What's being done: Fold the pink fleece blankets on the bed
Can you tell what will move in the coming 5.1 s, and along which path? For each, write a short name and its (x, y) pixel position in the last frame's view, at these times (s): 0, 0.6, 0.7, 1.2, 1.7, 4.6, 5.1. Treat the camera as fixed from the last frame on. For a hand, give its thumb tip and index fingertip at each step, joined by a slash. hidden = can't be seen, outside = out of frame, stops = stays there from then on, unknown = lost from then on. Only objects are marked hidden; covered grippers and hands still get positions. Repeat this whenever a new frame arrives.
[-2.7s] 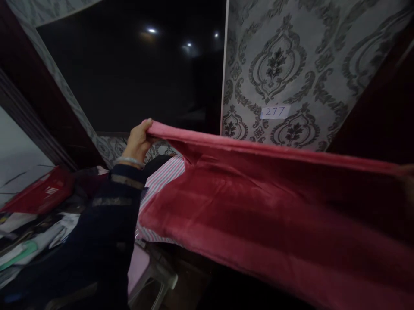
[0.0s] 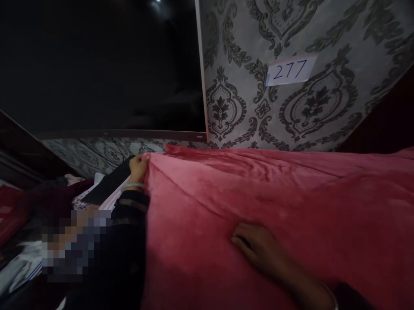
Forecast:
pink fleece blanket: (291, 220) (293, 221) (295, 219) (283, 212) (274, 214) (278, 234) (277, 230)
left hand: (151, 157)/(149, 160) (166, 165)/(167, 167) (166, 167)/(167, 169) (164, 165)/(159, 170) (161, 165)/(159, 170) (120, 236)/(111, 248) (124, 236)/(119, 236)
right hand: (233, 237)/(235, 246) (276, 190)/(274, 187) (277, 192)/(277, 191) (272, 179)/(276, 182) (241, 170)/(240, 173) (256, 309)/(239, 302) outside

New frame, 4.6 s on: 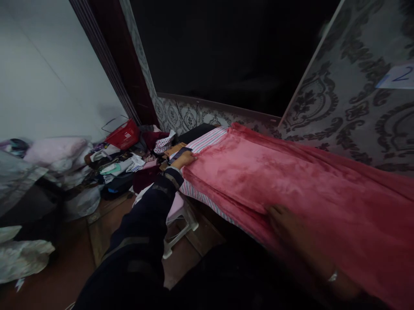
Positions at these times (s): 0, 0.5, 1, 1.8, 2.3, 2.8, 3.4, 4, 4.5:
pink fleece blanket: (310, 202) (312, 202) (312, 203) (310, 203) (288, 185) (263, 175) (270, 178) (337, 207) (343, 219)
left hand: (200, 157)/(194, 161) (199, 160)/(195, 160) (195, 162)/(193, 163) (217, 171)/(213, 162) (219, 176)/(216, 163) (220, 181)/(216, 163) (220, 179)/(216, 163) (219, 171)/(215, 159) (229, 168)/(225, 161)
right hand: (276, 215)/(264, 212) (274, 221)/(266, 218) (275, 226)/(267, 222) (240, 205)/(234, 192) (239, 143)/(239, 138) unknown

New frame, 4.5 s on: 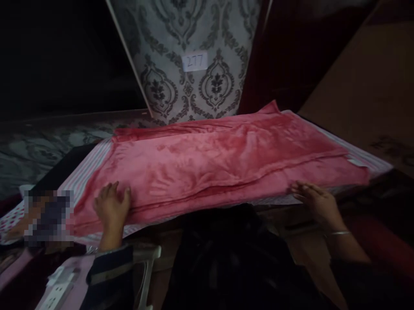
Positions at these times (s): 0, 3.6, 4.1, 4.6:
left hand: (129, 188)/(123, 183) (250, 179)/(254, 175) (253, 184)/(256, 181) (254, 185)/(256, 186)
right hand: (298, 185)/(295, 183) (364, 148)/(368, 143) (362, 145)/(362, 149) (360, 158)/(364, 153)

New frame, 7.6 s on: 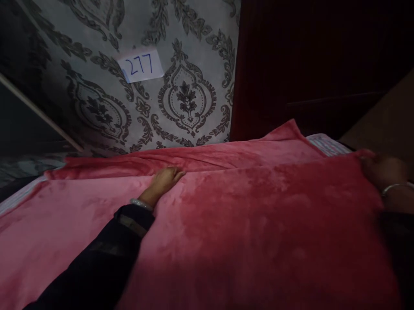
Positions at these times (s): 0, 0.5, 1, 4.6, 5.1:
pink fleece blanket: (201, 220) (202, 218) (201, 211) (192, 240) (164, 267)
left hand: (183, 172)/(177, 179) (180, 174)/(178, 172) (165, 170)/(164, 174) outside outside

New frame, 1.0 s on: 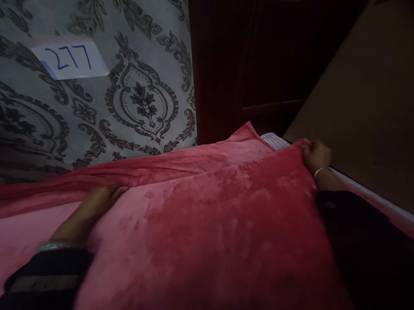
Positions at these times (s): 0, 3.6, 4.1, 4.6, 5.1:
pink fleece blanket: (178, 224) (165, 266) outside (151, 270) (153, 260)
right hand: (303, 146)/(306, 146) outside unknown

